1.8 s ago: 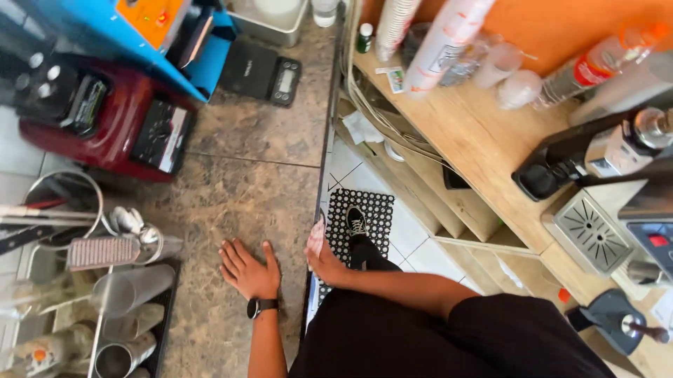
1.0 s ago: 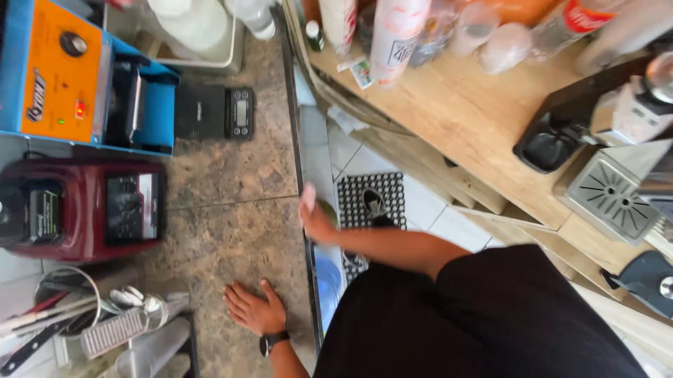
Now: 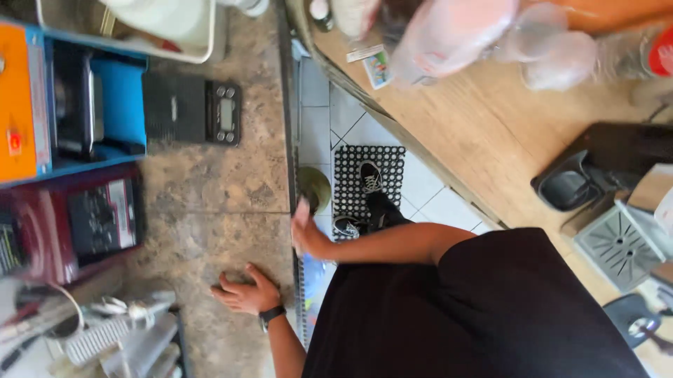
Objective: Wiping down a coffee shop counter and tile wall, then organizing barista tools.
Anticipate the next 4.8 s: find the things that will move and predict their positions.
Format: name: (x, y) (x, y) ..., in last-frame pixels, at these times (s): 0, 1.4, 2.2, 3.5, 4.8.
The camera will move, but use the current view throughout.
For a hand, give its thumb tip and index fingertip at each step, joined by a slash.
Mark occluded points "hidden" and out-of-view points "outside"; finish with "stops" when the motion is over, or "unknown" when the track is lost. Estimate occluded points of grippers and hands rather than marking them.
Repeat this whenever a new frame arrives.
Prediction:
red and white checkered cloth: (302, 213) (287, 234) (321, 250) (256, 366) outside
left hand: (250, 264)/(223, 274) (246, 343)/(250, 321) outside (283, 357)/(248, 363) (272, 373)/outside
right hand: (294, 212)/(295, 216) (295, 257)/(281, 247) (308, 249)/(317, 236) (263, 307)/(245, 292) (260, 316)/(241, 305)

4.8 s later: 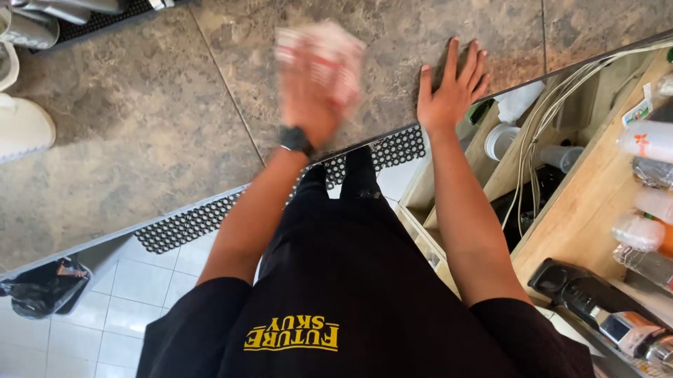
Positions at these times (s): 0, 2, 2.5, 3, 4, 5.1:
red and white checkered cloth: (321, 63) (333, 132) (200, 169) (321, 101) (529, 20) outside
left hand: (351, 97)/(337, 55) (329, 138)/(357, 124) (243, 194)/(212, 150) (350, 129)/(336, 88) (376, 56)/(361, 11) (375, 54)/(362, 7)

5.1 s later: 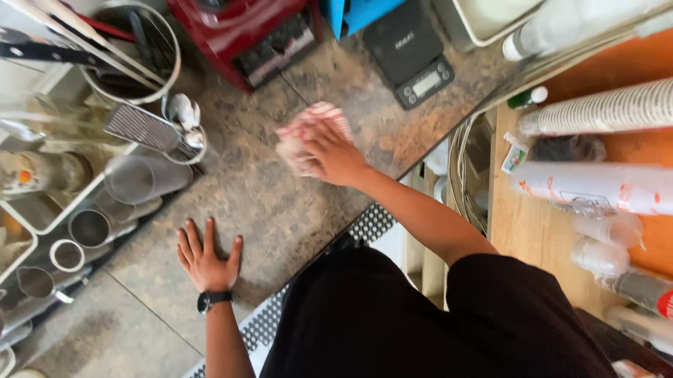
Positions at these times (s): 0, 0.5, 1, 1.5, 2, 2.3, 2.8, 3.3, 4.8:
red and white checkered cloth: (313, 134) (299, 118) (316, 155) (357, 170) (444, 124) (419, 148) (340, 196) (287, 193) (281, 187)
left hand: (242, 239)/(212, 219) (243, 236)/(213, 218) (244, 239)/(214, 220) (242, 234)/(213, 214) (239, 229)/(208, 209) (240, 233)/(209, 214) (239, 240)/(209, 223) (237, 244)/(206, 227) (223, 263)/(188, 238)
right hand: (309, 164)/(304, 141) (290, 145)/(282, 115) (312, 181)/(306, 143) (341, 181)/(330, 156) (429, 121)/(457, 116) (416, 151)/(433, 139) (332, 218)/(325, 192) (288, 218)/(272, 195) (175, 174)/(195, 115)

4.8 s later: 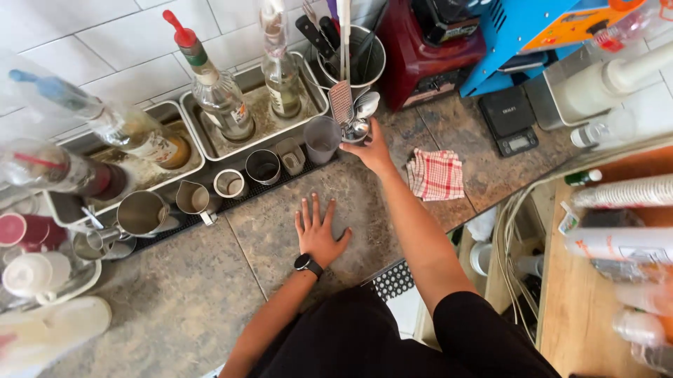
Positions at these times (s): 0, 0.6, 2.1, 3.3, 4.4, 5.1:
red and white checkered cloth: (435, 174) (455, 168) (381, 188) (370, 205) (405, 211) (405, 211)
utensil cup with spoons and grater: (354, 124) (380, 180) (353, 196) (340, 203) (344, 220) (355, 219)
left hand: (350, 231)/(333, 200) (372, 221)/(345, 177) (366, 220)/(337, 182) (353, 231)/(334, 186) (359, 239)/(336, 199) (371, 236)/(349, 221)
right hand: (337, 150)/(365, 115) (442, 174)/(467, 159) (373, 199)/(380, 184) (365, 206)/(367, 197) (429, 211)/(448, 202) (406, 223)/(424, 205)

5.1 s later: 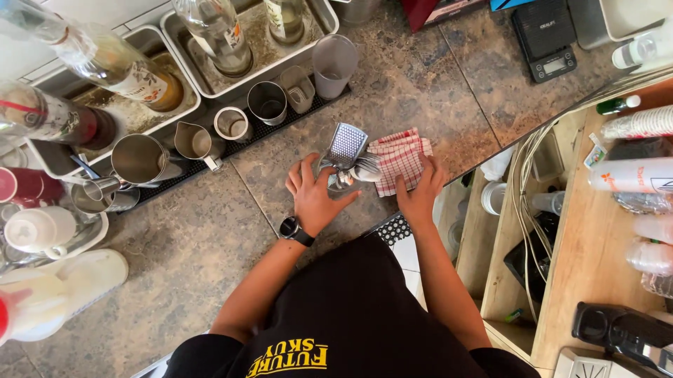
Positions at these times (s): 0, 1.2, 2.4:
red and white checkered cloth: (400, 161) (399, 160) (346, 140)
left hand: (359, 191)/(335, 174) (339, 169)/(316, 181) (351, 203)/(337, 151)
right hand: (398, 176)/(417, 155) (399, 177)/(418, 158) (374, 169)/(353, 177)

